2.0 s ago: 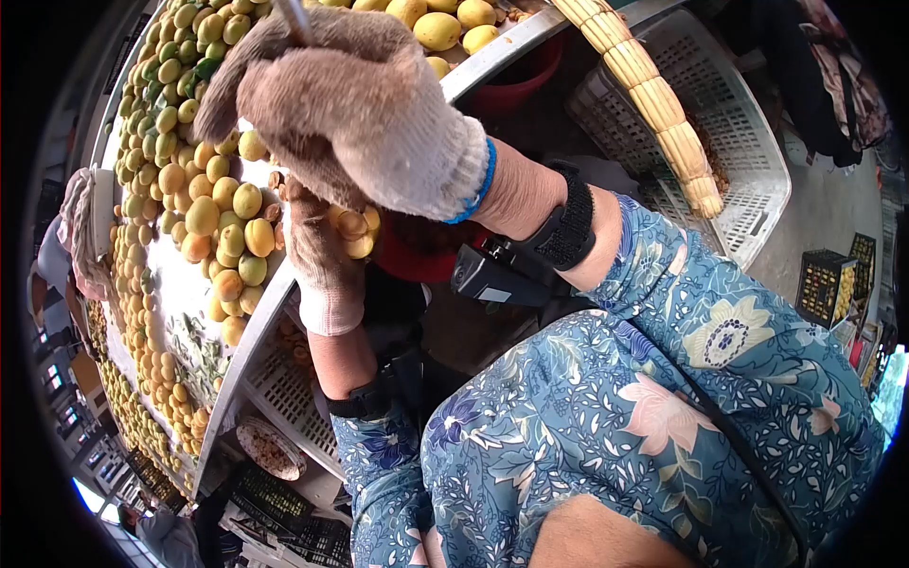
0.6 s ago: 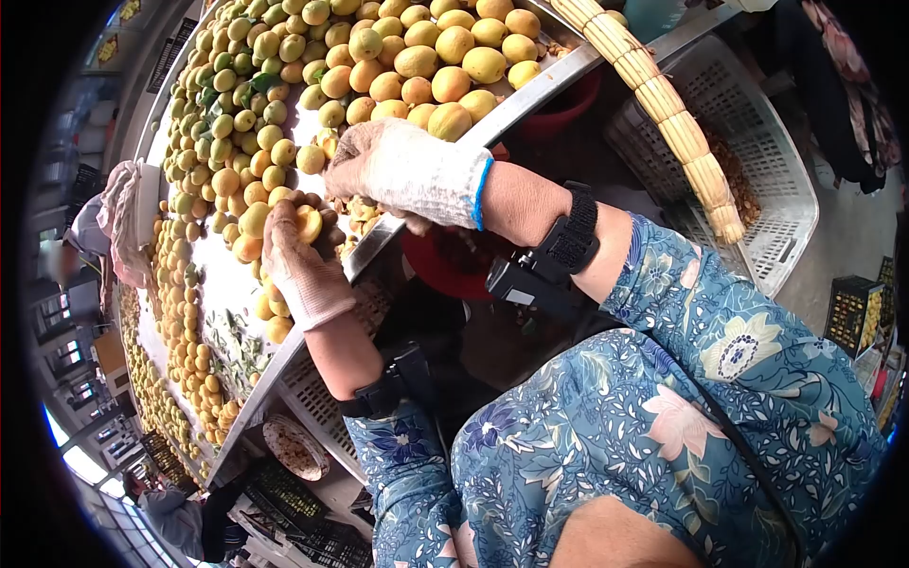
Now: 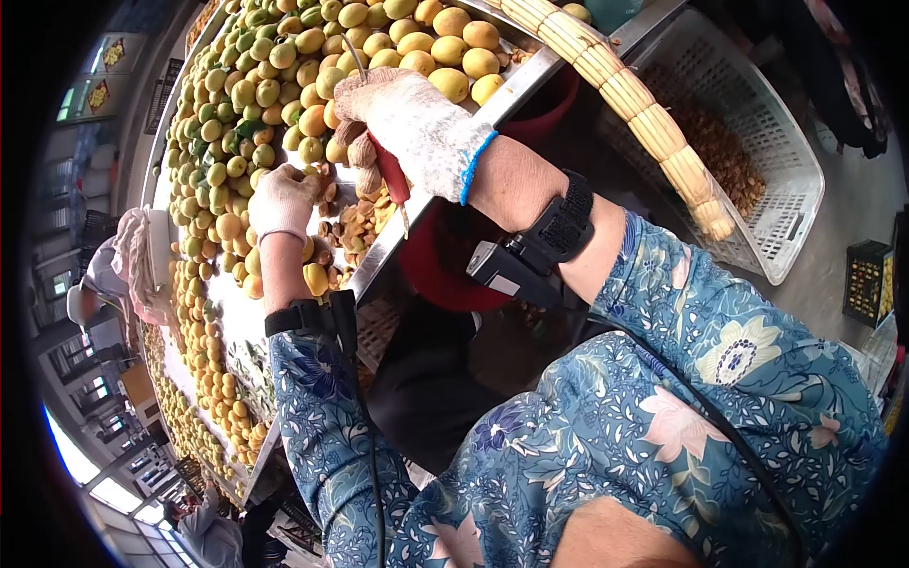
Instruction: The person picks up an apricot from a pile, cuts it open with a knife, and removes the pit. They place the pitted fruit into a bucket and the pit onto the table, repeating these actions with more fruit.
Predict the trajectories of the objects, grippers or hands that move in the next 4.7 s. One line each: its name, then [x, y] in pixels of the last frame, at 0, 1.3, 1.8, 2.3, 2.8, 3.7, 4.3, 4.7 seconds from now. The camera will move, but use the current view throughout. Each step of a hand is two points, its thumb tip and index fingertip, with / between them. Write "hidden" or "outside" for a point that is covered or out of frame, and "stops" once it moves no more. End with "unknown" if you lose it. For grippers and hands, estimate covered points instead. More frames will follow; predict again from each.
red-handled curved knife: [375, 131] [319, 143] [325, 239] [331, 251] [337, 248] [347, 244] [337, 260] [322, 282]
green-yellow apricot: hidden [283, 203] [317, 257] [323, 262] [324, 265] [288, 268] [282, 272] [275, 284]
left hand: [313, 179]/[299, 183] [269, 196]/[277, 189] [274, 253]/[316, 233] [277, 263]/[307, 233] [280, 266]/[310, 239] [265, 290]/[291, 249] [260, 292]/[279, 249] [248, 315]/[261, 250]
right hand: [335, 110]/[335, 128] [304, 161]/[299, 162] [339, 258]/[315, 203] [343, 264]/[330, 234] [347, 264]/[349, 243] [348, 258]/[353, 232] [334, 282]/[339, 253] [323, 312]/[335, 277]

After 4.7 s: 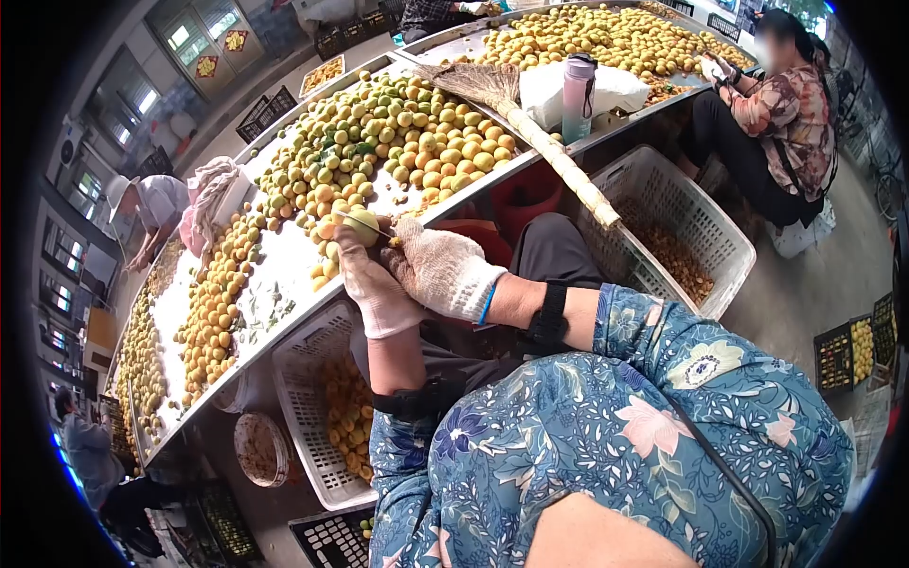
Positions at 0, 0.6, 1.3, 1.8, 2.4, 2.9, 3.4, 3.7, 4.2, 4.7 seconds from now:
red-handled curved knife: [398, 240] [401, 253] [416, 258] [434, 249] [428, 271] [429, 260] [415, 280] [421, 277] [449, 187] [434, 208]
green-yellow apricot: [361, 229] [367, 235] [397, 247] [423, 250] [422, 270] [413, 256] [401, 274] [390, 287] [424, 294] [439, 300]
left hand: [333, 230]/[362, 206] [338, 235]/[368, 220] [412, 237]/[406, 237] [436, 246]/[434, 251] [424, 272]/[419, 253] [404, 270]/[411, 250] [416, 266]/[399, 247] [416, 280]/[391, 261] [392, 273]/[430, 263] [420, 276]/[441, 273]
right hand: [389, 255]/[404, 247] [394, 262]/[406, 251] [421, 269]/[423, 255] [429, 270]/[427, 266] [433, 297]/[418, 288] [426, 274]/[423, 244] [416, 297]/[386, 260] [398, 281]/[380, 254] [431, 149]/[409, 169] [392, 204]/[385, 216]

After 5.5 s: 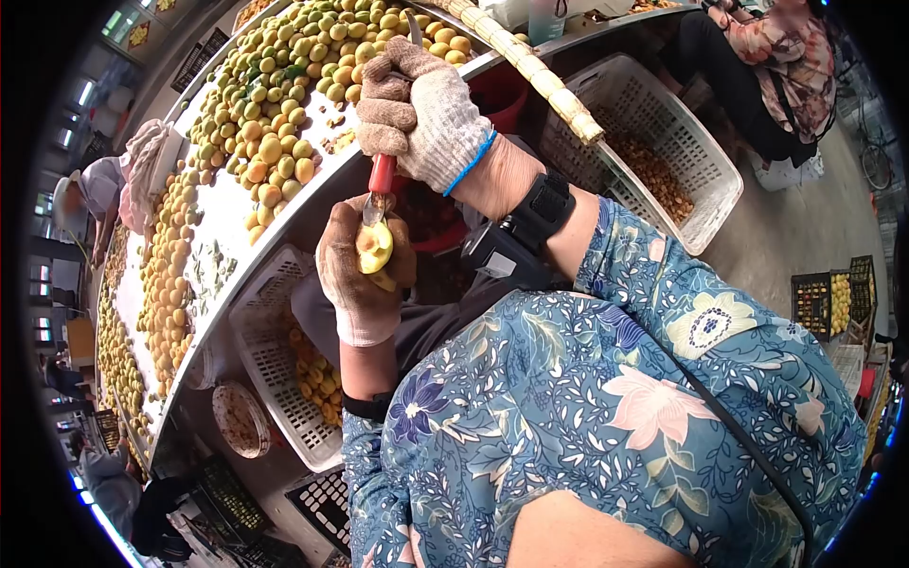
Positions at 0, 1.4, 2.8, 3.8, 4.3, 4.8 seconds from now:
red-handled curved knife: [395, 116] [367, 195] [377, 144] [375, 135] [370, 156] [313, 190]
green-yellow apricot: [375, 250] [332, 228] hidden hidden hidden hidden
left hand: [394, 219]/[375, 210] [376, 217]/[298, 181] [216, 299]/[224, 290] unknown
right hand: [394, 41]/[386, 71] [326, 214]/[353, 236] [360, 113]/[360, 119] [345, 112]/[343, 120] [338, 130]/[330, 139] [273, 168]/[271, 178]

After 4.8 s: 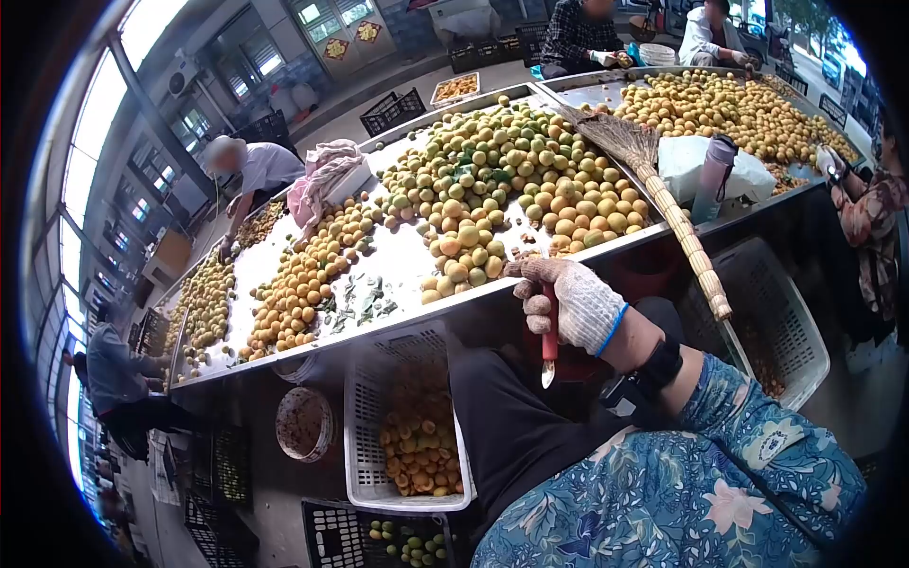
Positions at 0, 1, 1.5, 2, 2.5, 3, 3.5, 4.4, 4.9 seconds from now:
red-handled curved knife: [548, 298] [524, 292] [564, 268] [527, 273] [574, 181] [570, 205] [557, 211] [531, 230] [532, 235]
yellow apricot: hidden hidden hidden hidden hidden [488, 246] [521, 230] stops
right hand: [525, 267]/[517, 273] [512, 265]/[501, 273] [564, 242]/[550, 251] [521, 257]/[521, 258] [577, 177]/[565, 180] [565, 203]/[559, 210] [557, 219]/[556, 203] [532, 240]/[534, 227] [533, 241]/[536, 230]

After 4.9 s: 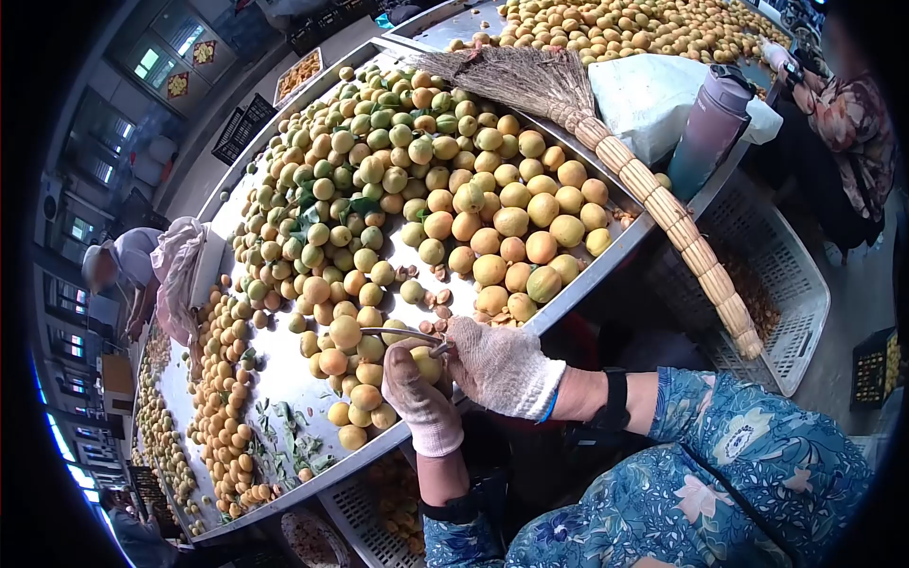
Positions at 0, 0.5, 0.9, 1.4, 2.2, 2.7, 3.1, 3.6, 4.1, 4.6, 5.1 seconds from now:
red-handled curved knife: [446, 345] [432, 378] [452, 340] [450, 343] [439, 362] [437, 359] [440, 354] [444, 343] [439, 329] [416, 339] [468, 312]
yellow apricot: [423, 365] [399, 369] [393, 346] [395, 343] [394, 354] [388, 352] [407, 347] [399, 351] [422, 334] [397, 357] hidden
left hand: [386, 350]/[426, 343] [366, 359]/[398, 341] [363, 350]/[394, 325] [379, 355]/[381, 316] [369, 364]/[397, 330] [382, 353]/[392, 333] [392, 353]/[417, 332] [389, 347]/[386, 330] [432, 330]/[414, 325] [398, 346]/[398, 349] [433, 383]/[414, 374]
right hand: [451, 358]/[449, 331] [439, 397]/[434, 395] [451, 353]/[451, 331] [449, 357]/[454, 339] [437, 373]/[448, 357] [438, 373]/[446, 349] [439, 368]/[444, 343] [443, 363]/[450, 343] [450, 358]/[447, 343] [446, 376]/[435, 360] [461, 339]/[454, 316]

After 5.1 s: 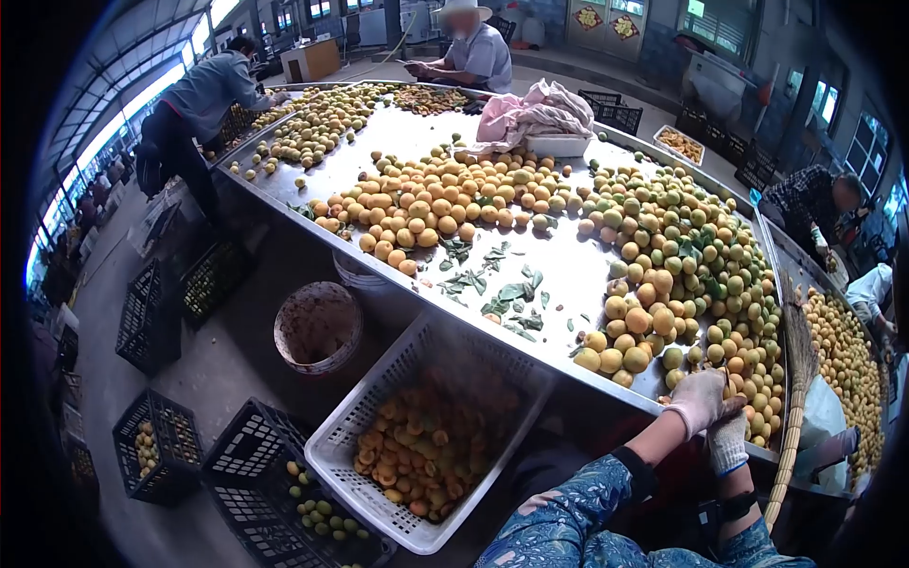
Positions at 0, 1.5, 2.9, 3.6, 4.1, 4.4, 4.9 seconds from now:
red-handled curved knife: [724, 398] [734, 386] [747, 391] [733, 393] [801, 401] [804, 401] [787, 396]
yellow apricot: hidden [717, 393] [711, 408] [714, 390] [728, 413] [729, 419] [724, 420]
left hand: [742, 401]/[713, 389] [719, 409]/[704, 383] [720, 390]/[715, 397] [720, 358]/[715, 364] [743, 394]/[726, 405] [742, 398]/[717, 415] [734, 388]/[723, 415]
right hand: [708, 403]/[708, 391] [734, 391]/[722, 395] [741, 379]/[739, 376] [730, 384]/[727, 379] [814, 388]/[802, 386] [812, 386]/[802, 386] [800, 378]/[789, 385]

